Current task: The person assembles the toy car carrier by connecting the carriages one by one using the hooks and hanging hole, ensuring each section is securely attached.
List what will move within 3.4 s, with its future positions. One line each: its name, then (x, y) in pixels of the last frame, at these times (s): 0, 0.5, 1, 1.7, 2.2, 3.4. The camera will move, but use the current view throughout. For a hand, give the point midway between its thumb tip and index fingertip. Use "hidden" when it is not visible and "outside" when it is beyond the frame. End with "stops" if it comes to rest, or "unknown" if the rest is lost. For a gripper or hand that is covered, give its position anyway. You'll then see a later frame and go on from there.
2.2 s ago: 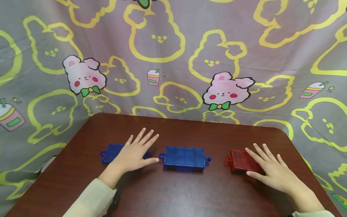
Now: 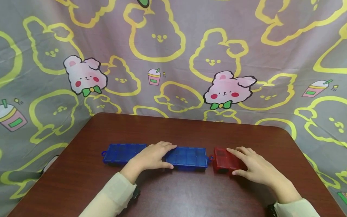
dark blue translucent toy carriage: (126, 154) (126, 154) (126, 154) (126, 154) (127, 153) (137, 154)
left hand: (175, 157) (175, 157) (166, 151) (138, 152) (137, 155) (147, 156)
right hand: (230, 162) (230, 163) (224, 159) (193, 157) (186, 160) (185, 160)

